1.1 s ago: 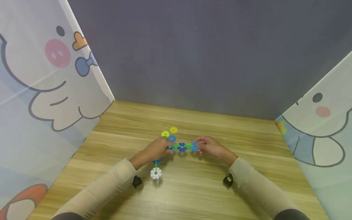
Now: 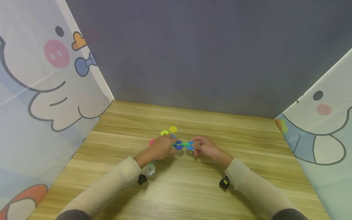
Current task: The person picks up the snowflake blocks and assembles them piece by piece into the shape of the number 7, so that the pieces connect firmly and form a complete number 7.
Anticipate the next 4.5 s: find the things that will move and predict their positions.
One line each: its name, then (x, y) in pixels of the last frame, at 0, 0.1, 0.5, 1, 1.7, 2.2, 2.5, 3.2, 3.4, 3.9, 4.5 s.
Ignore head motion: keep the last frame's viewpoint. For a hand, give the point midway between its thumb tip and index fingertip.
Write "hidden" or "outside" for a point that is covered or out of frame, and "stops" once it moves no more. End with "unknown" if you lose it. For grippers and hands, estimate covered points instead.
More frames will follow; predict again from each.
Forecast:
multicolored snowflake block chain: (179, 145) (178, 145) (176, 148) (174, 149) (171, 151) stops
blue snowflake block: (190, 145) (189, 146) (187, 148) (185, 149) (182, 150) stops
left hand: (178, 148) (179, 148) (178, 152) (175, 154) (171, 157) stops
right hand: (191, 146) (190, 146) (187, 148) (186, 148) (183, 140) (177, 138) (172, 139) (171, 139) (172, 139) (174, 140) (176, 137)

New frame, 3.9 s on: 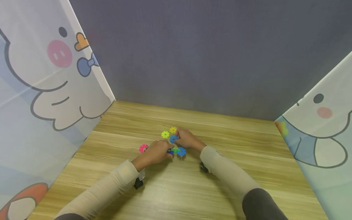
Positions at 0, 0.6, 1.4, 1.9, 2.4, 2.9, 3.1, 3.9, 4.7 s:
blue snowflake block: (173, 139) (178, 137) (188, 145) (188, 146) (189, 147) (188, 145) (187, 144) (187, 148) (184, 148)
right hand: (174, 141) (176, 138) (188, 148) (189, 151) (188, 153) (187, 150) (186, 149) (185, 156) (183, 143)

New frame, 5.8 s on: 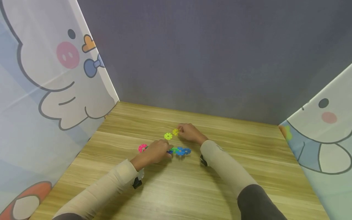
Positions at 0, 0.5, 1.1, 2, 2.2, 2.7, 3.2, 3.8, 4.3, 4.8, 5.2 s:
yellow snowflake block: (176, 132) (175, 132) (177, 132) (182, 136) (183, 139) (187, 140) (193, 145) (195, 147) (194, 146) (192, 147) (189, 150)
right hand: (177, 132) (175, 132) (177, 133) (182, 136) (183, 137) (188, 139) (194, 144) (195, 147) (193, 146) (192, 148) (188, 148)

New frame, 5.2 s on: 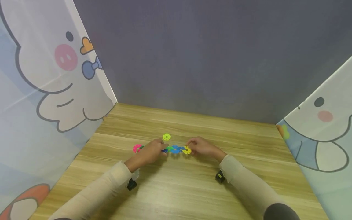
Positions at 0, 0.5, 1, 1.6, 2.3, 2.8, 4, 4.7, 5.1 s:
lime yellow snowflake block: (167, 137) (167, 137) (167, 137) (166, 137) (167, 138) (171, 138) (194, 146) (196, 150) (195, 149)
right hand: (186, 148) (181, 140) (172, 138) (167, 137) (167, 138) (174, 142) (195, 148) (197, 152) (195, 153)

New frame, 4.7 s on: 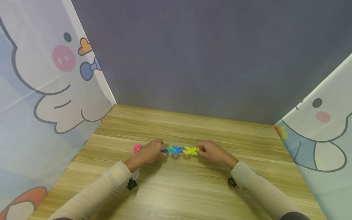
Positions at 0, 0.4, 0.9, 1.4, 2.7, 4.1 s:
multicolored snowflake block chain: (165, 151) (166, 150) (167, 149) (169, 149) (182, 134) (195, 145)
blue snowflake block: (175, 150) (176, 150) (178, 148) (179, 149) (194, 139) (196, 156)
blue snowflake block: (181, 149) (182, 149) (184, 147) (185, 148) (200, 141) (196, 162)
yellow snowflake block: (187, 151) (188, 151) (189, 149) (191, 150) (205, 145) (195, 168)
lime yellow snowflake block: (195, 150) (194, 150) (195, 148) (197, 149) (211, 146) (197, 174)
left hand: (166, 153) (167, 152) (168, 152) (170, 151) (159, 128) (187, 126)
right hand: (196, 153) (194, 154) (195, 152) (197, 154) (211, 149) (195, 180)

